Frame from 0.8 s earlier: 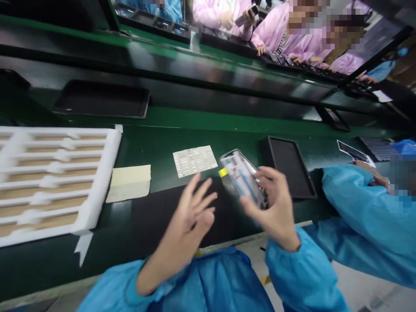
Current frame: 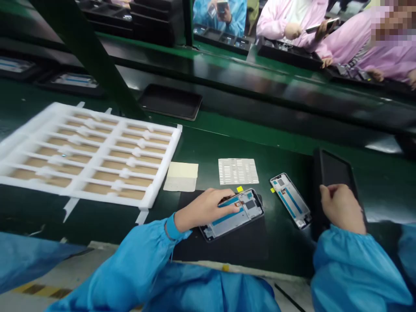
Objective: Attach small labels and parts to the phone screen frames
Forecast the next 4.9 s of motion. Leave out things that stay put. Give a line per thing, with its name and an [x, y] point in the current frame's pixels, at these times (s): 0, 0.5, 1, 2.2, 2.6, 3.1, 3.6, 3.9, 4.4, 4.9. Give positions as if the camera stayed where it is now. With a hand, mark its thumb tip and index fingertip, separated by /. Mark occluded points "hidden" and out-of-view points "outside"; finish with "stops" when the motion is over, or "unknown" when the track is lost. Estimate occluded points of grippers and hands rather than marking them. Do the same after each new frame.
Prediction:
phone screen frame with blue strips and yellow tab: [232, 215] [227, 219] [229, 221] [194, 221] [189, 219] [190, 221] [191, 215] [204, 211] [212, 223] [220, 219]
shallow black plastic tray: [339, 184] [296, 132] [220, 119] stops
pale yellow label sheet: [181, 177] [181, 177] [181, 177] [184, 171] [188, 171] [188, 174] [194, 171] [186, 174] stops
left hand: [240, 207]/[235, 203] [237, 214]/[231, 205] [237, 218]/[231, 207] [201, 213]/[198, 211] [199, 207]/[198, 203] [200, 212]/[194, 212] [201, 205]/[193, 203] [202, 214]/[204, 207] [213, 225]/[215, 217] [213, 220]/[216, 219]
right hand: [322, 186]/[326, 190] [288, 149]/[291, 148] [231, 152]/[229, 154] [194, 182]/[195, 184] [198, 183]/[200, 185] [203, 170]/[209, 172] [224, 211]/[229, 206] [228, 217]/[229, 216] [221, 217]/[220, 217] [229, 220]/[231, 221]

